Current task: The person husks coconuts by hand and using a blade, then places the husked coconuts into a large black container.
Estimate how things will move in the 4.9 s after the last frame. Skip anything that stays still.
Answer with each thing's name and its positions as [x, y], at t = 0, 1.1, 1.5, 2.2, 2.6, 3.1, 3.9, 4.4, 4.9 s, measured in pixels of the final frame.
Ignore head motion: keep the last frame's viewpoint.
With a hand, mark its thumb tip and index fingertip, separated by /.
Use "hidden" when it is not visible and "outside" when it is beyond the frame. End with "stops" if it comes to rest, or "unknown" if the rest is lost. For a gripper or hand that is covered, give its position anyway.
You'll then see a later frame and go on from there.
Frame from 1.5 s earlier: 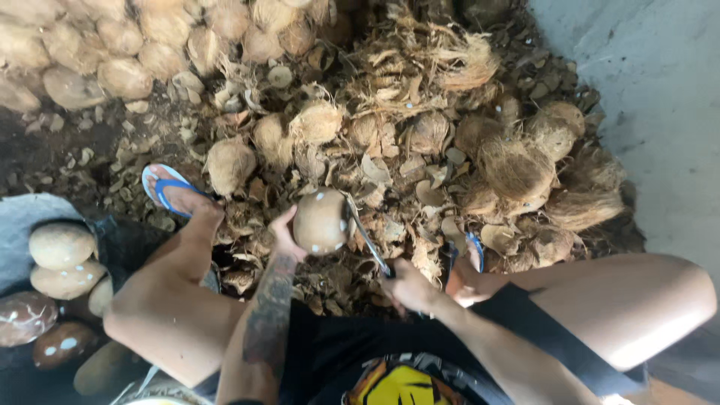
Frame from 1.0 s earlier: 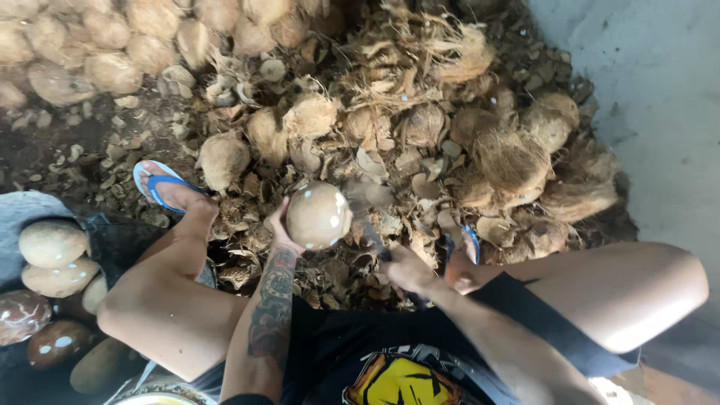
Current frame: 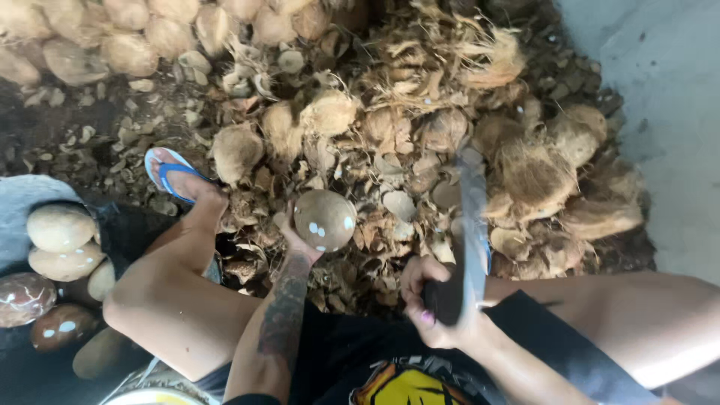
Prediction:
shelled coconut with white spots: [324, 220] [316, 209] [316, 210] [282, 191] outside [102, 319] [142, 328] stops
curved blade: [470, 242] [365, 235] [388, 146] [406, 128] stops
left hand: [289, 196]/[309, 189] [282, 209]/[310, 200] [284, 202]/[312, 193] [250, 167]/[277, 158] outside outside/[110, 308] [95, 299]/[139, 310] outside/[75, 158] [305, 100]/[336, 142]
right hand: [410, 276]/[410, 287] [384, 276]/[385, 275] [391, 186]/[405, 173] [293, 180]/[297, 149] outside [86, 300]/[127, 276] [176, 272]/[169, 264] [173, 121]/[163, 121] [506, 112]/[488, 110]

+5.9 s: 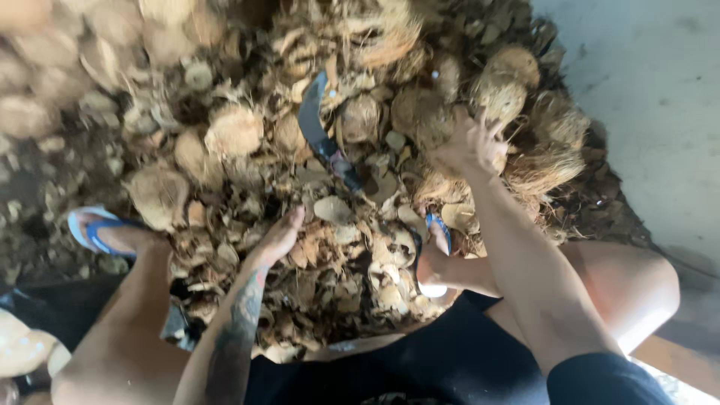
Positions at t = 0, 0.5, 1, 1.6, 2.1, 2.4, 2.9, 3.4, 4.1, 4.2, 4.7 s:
curved blade: [321, 135] [321, 135] [316, 128] [316, 167] [400, 295] [286, 294] [319, 246] [342, 111] [282, 191] stops
fibrous brown coconut: [452, 137] [360, 187] [262, 207] [266, 239] [253, 243] [244, 237] [230, 234] [259, 252] [289, 281] [282, 289] [260, 305]
left hand: [306, 208]/[304, 211] [323, 259]/[300, 180] [209, 216]/[244, 208] [206, 237]/[237, 222] [197, 235]/[228, 224] [188, 236]/[219, 224] [172, 244]/[212, 224] [200, 195]/[230, 202] [252, 225]/[276, 230] [248, 228]/[264, 238] [218, 271]/[225, 271]
right hand: [423, 159]/[455, 116] [352, 162]/[382, 168] [334, 176]/[354, 147] [326, 230]/[327, 225] [334, 323]/[343, 314] [328, 348]/[331, 354] [348, 286]/[358, 295] [362, 151]/[379, 126] [243, 294]/[263, 279] [229, 303]/[263, 296] [176, 219]/[219, 257]

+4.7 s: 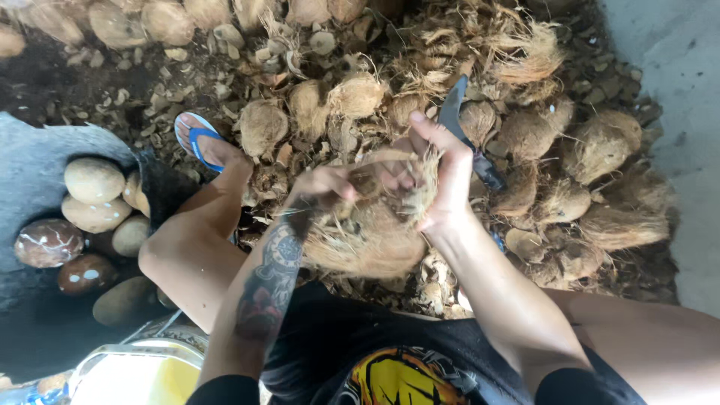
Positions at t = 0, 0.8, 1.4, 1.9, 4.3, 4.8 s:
fibrous brown coconut: [366, 234] [380, 197] [393, 224] [400, 213] [343, 188] [335, 198]
torn bunch of husk fibre: [419, 186] [453, 181] [484, 176] [678, 83] hidden [510, 44]
left hand: [319, 199]/[322, 202] [378, 137]/[400, 146] [418, 178]/[455, 167] [369, 182]/[404, 172] [310, 173]/[336, 177] [313, 175]/[336, 174]
right hand: [420, 106]/[427, 153] [362, 225]/[370, 192] [507, 80]/[494, 130] outside outside [481, 58]/[480, 48]

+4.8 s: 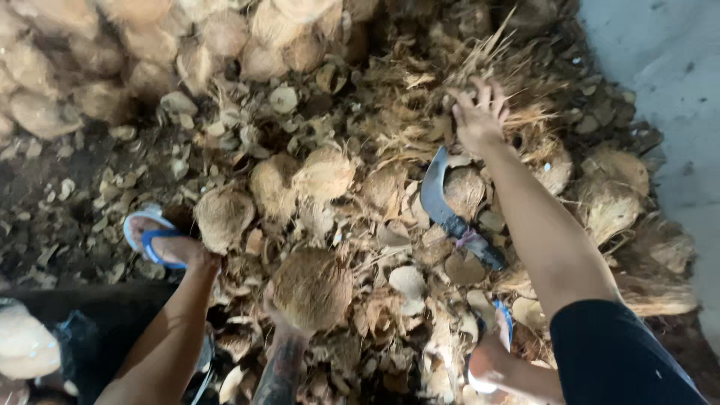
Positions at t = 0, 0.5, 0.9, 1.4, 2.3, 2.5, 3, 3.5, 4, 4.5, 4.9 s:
curved blade: [444, 211] [439, 198] [437, 201] outside [382, 371] outside [361, 377] outside outside [379, 388] [409, 373]
fibrous brown coconut: [312, 288] [318, 284] [325, 316] [341, 308] [331, 299] [334, 304] [321, 302] [345, 328] [326, 314] [338, 313] [330, 310]
left hand: [282, 269]/[310, 256] [296, 263]/[315, 254] [285, 293]/[316, 274] [308, 294]/[327, 284] [300, 293]/[322, 282] [301, 294]/[323, 282] [292, 286]/[319, 272] [317, 299]/[347, 292] [296, 303]/[316, 285] [304, 303]/[332, 294] [293, 300]/[314, 282]
right hand: [455, 108]/[452, 95] [468, 209]/[487, 190] [454, 232]/[464, 231] outside outside outside outside outside outside outside outside/[400, 400]

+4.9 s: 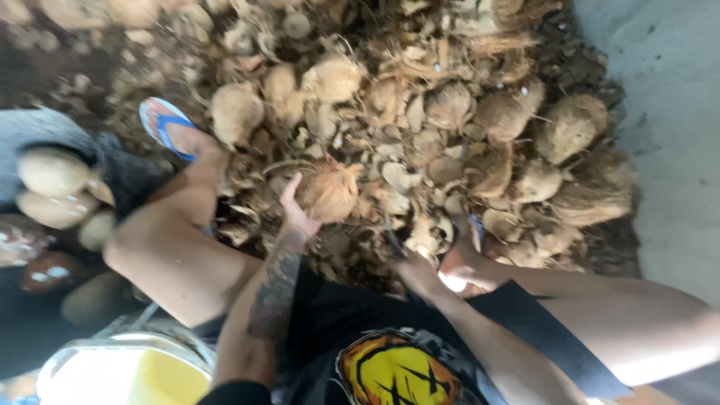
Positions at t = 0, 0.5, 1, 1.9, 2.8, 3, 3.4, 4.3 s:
curved blade: [394, 242] [390, 258] [462, 294] [394, 218] [374, 218] [377, 224] [486, 353] [406, 222]
left hand: [299, 174]/[317, 171] [302, 179]/[324, 179] [314, 187]/[308, 173] [285, 170]/[317, 165] [293, 175]/[313, 171] [297, 173]/[322, 171] [313, 172]/[325, 173] [286, 173]/[302, 166]
right hand: [383, 270]/[385, 268] [386, 273]/[389, 266] [388, 285]/[387, 290] [395, 269]/[402, 278] [388, 268]/[391, 274] [392, 283]/[395, 291] [400, 278]/[392, 287] [404, 273]/[412, 292]

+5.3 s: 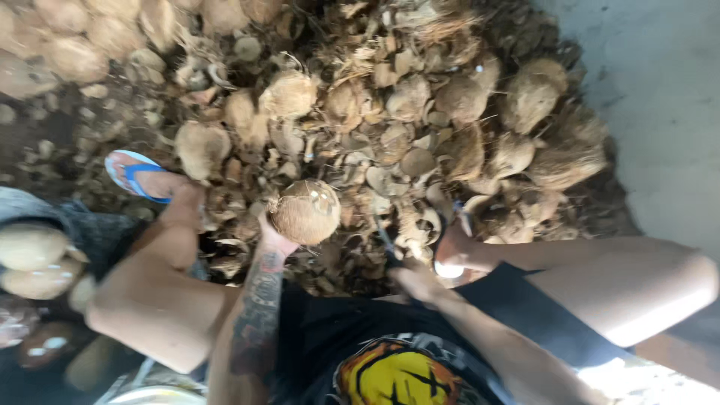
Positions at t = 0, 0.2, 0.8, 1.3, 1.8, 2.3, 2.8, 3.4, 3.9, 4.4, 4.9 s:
curved blade: [385, 236] [404, 225] [461, 212] [338, 231] [481, 235] [388, 219] [352, 229] [378, 255] [341, 234] [383, 261] [460, 313]
left hand: [278, 199]/[298, 198] [275, 197]/[298, 196] [271, 195]/[296, 192] [265, 190]/[304, 179] [277, 189]/[306, 188] [269, 189]/[308, 182] [286, 196]/[295, 185] [274, 190]/[287, 185] [282, 187]/[299, 192] [284, 196]/[293, 191] [279, 192]/[295, 191]
right hand: [369, 273]/[390, 281] [394, 273]/[403, 287] [401, 282]/[405, 287] [377, 290]/[367, 266] [413, 353]/[413, 345] [382, 282]/[382, 275] [366, 272]/[369, 261] [374, 280]/[378, 289] [372, 282]/[373, 260] [359, 271]/[364, 275] [368, 268]/[367, 264]

